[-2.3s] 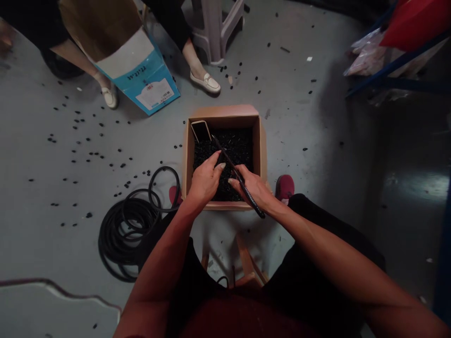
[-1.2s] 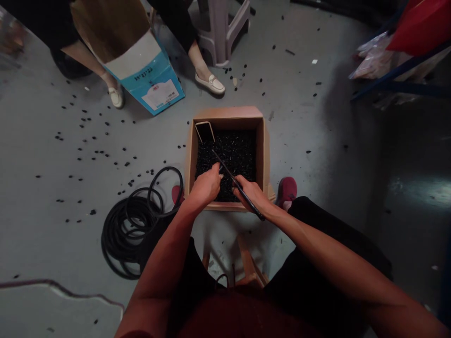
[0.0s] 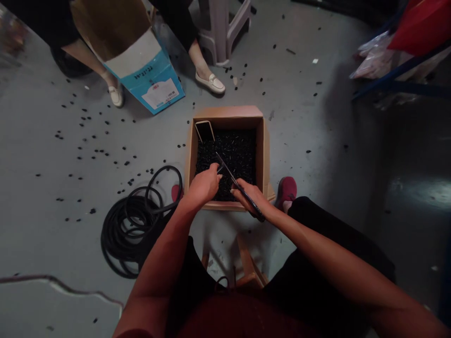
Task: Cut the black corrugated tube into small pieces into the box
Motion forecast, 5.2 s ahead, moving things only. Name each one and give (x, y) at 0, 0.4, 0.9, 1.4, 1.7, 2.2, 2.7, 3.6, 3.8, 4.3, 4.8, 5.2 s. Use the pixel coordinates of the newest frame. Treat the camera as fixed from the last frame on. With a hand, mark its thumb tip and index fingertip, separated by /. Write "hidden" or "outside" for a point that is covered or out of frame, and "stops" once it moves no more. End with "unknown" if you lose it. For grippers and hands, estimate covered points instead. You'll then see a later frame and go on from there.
large black scissors: (240, 189) (244, 174) (242, 179) (243, 181) (242, 183) (240, 186) (243, 182) (249, 168) (249, 168) (248, 166) (248, 164) (244, 165)
coiled black corrugated tube: (140, 222) (140, 221) (143, 220) (145, 219) (146, 218) (146, 218) (145, 219) (149, 217) (149, 216) (146, 218) (144, 218) (140, 220)
left hand: (220, 176)/(219, 171) (218, 163)/(219, 158) (219, 163)/(221, 158) (220, 168)/(225, 168) (221, 170)/(225, 171) (220, 171)/(219, 178) (219, 172)/(221, 169) (228, 167)/(228, 154) (233, 163)/(236, 161) (229, 159)/(232, 152) (207, 146)/(205, 135) (224, 155)/(226, 144)
right hand: (234, 191)/(232, 191) (234, 181)/(235, 176) (231, 187)/(233, 175) (233, 187)/(233, 181) (234, 187)/(234, 186) (236, 191)/(234, 189) (238, 188)/(236, 187) (239, 175)/(240, 171) (239, 175)/(239, 169) (237, 174)/(238, 167) (236, 173)/(238, 165) (234, 173)/(236, 165)

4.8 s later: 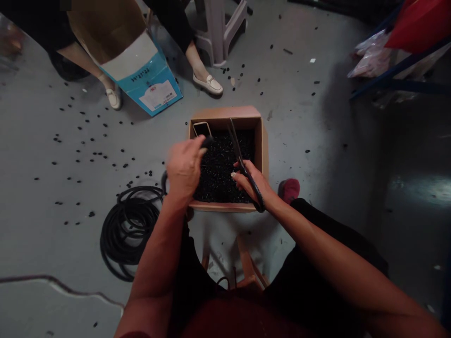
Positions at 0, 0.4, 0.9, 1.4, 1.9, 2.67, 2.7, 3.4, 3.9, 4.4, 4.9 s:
large black scissors: (244, 166) (241, 167) (240, 167) (239, 168) (233, 173) (234, 179) (234, 178) (238, 177) (238, 178) (237, 180) (236, 181)
coiled black corrugated tube: (137, 223) (133, 225) (134, 225) (134, 225) (131, 227) (138, 222) (139, 222) (147, 220) stops
left hand: (202, 149)/(200, 137) (219, 158)/(222, 146) (209, 150)/(218, 154) (207, 152)/(208, 150) (208, 154)/(209, 153) (213, 157)/(215, 154) (214, 157)/(216, 154) (220, 159)/(222, 156) (221, 160)/(223, 157) (220, 163)/(222, 159) (219, 165)/(222, 163)
right hand: (232, 175)/(234, 167) (230, 175)/(232, 167) (229, 176)/(231, 168) (226, 177)/(230, 167) (222, 182)/(226, 169) (222, 192)/(227, 173) (222, 191)/(227, 173) (225, 190)/(230, 171) (226, 190)/(229, 171) (235, 186)/(232, 180) (238, 189)/(233, 183)

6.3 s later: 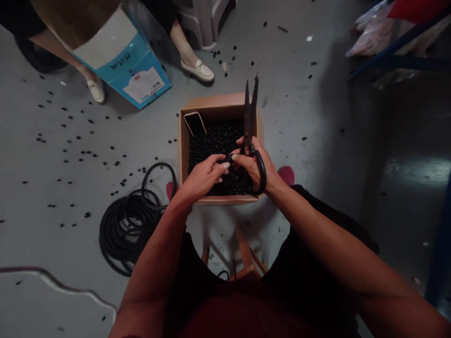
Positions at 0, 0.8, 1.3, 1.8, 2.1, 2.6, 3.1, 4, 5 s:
large black scissors: (251, 141) (228, 173) (229, 170) (229, 173) (228, 176) (230, 178) (235, 166) (232, 167) (232, 170)
coiled black corrugated tube: (137, 221) (127, 220) (130, 219) (129, 220) (131, 219) (131, 218) (128, 220) (129, 220) (135, 219)
left hand: (226, 164)/(228, 161) (201, 151)/(204, 146) (208, 156)/(209, 153) (207, 159)/(207, 160) (205, 162)/(206, 165) (204, 162)/(205, 165) (202, 151)/(207, 147) (204, 147)/(209, 147) (214, 153)/(218, 152)
right hand: (233, 155)/(237, 144) (215, 182)/(221, 173) (217, 177)/(222, 174) (225, 179)/(225, 179) (224, 182)/(224, 183) (224, 183)/(225, 185) (223, 171)/(227, 169) (219, 178)/(224, 162) (219, 183)/(224, 166)

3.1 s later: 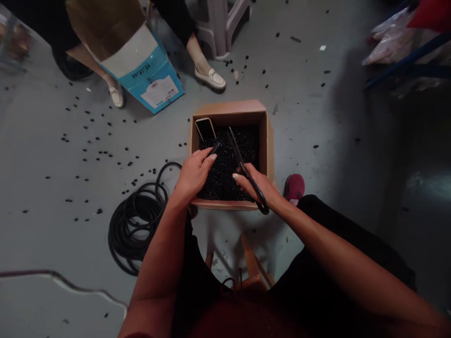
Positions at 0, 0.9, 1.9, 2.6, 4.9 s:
large black scissors: (246, 172) (243, 172) (242, 175) (240, 180) hidden
left hand: (214, 156)/(219, 152) (217, 152)/(221, 152) (226, 158)/(229, 157) (222, 161)/(222, 162) unknown
right hand: (234, 176)/(237, 174) (230, 183)/(235, 167) (229, 187)/(234, 171) (238, 186)/(235, 184) unknown

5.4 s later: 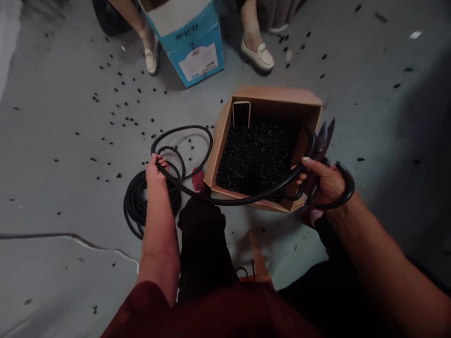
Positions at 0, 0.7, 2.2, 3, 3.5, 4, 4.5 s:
large black scissors: hidden (294, 168) (252, 227) (265, 203) (339, 151) (330, 161) (309, 167)
coiled black corrugated tube: (168, 180) (90, 239) (155, 184) (146, 205) (163, 199) (176, 205) (176, 206)
left hand: (156, 154)/(159, 158) outside (65, 94)/(85, 97) (188, 100)/(190, 98) (312, 210)/(311, 204) unknown

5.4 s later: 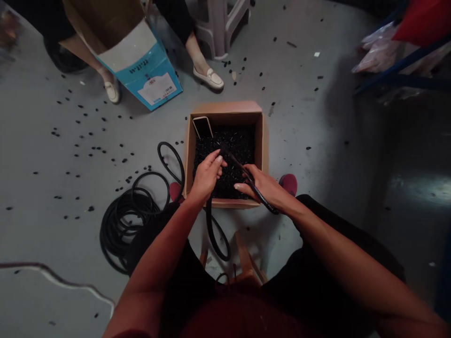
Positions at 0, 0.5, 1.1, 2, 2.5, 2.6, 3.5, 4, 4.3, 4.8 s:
large black scissors: (249, 177) (248, 176) (248, 180) (245, 186) (246, 186) (247, 183) (255, 181) (256, 180) (259, 180) (250, 183)
coiled black corrugated tube: (142, 216) (147, 212) (150, 209) (147, 210) (146, 211) (147, 210) (150, 209) stops
left hand: (222, 157)/(225, 153) (228, 160)/(228, 156) (232, 166)/(232, 162) (231, 177)/(233, 177) (233, 179)/(234, 180) (233, 179)/(234, 177) (228, 161)/(232, 164) (233, 165)/(236, 164) (235, 167)/(236, 174) (231, 171)/(230, 179)
right hand: (235, 185)/(240, 171) (235, 186)/(239, 173) (245, 185)/(245, 181) (247, 191)/(246, 189) (247, 190)/(247, 188) (247, 188)/(247, 185) (244, 187)/(246, 178) (245, 189)/(246, 177) (249, 187)/(250, 180) (249, 189)/(247, 187)

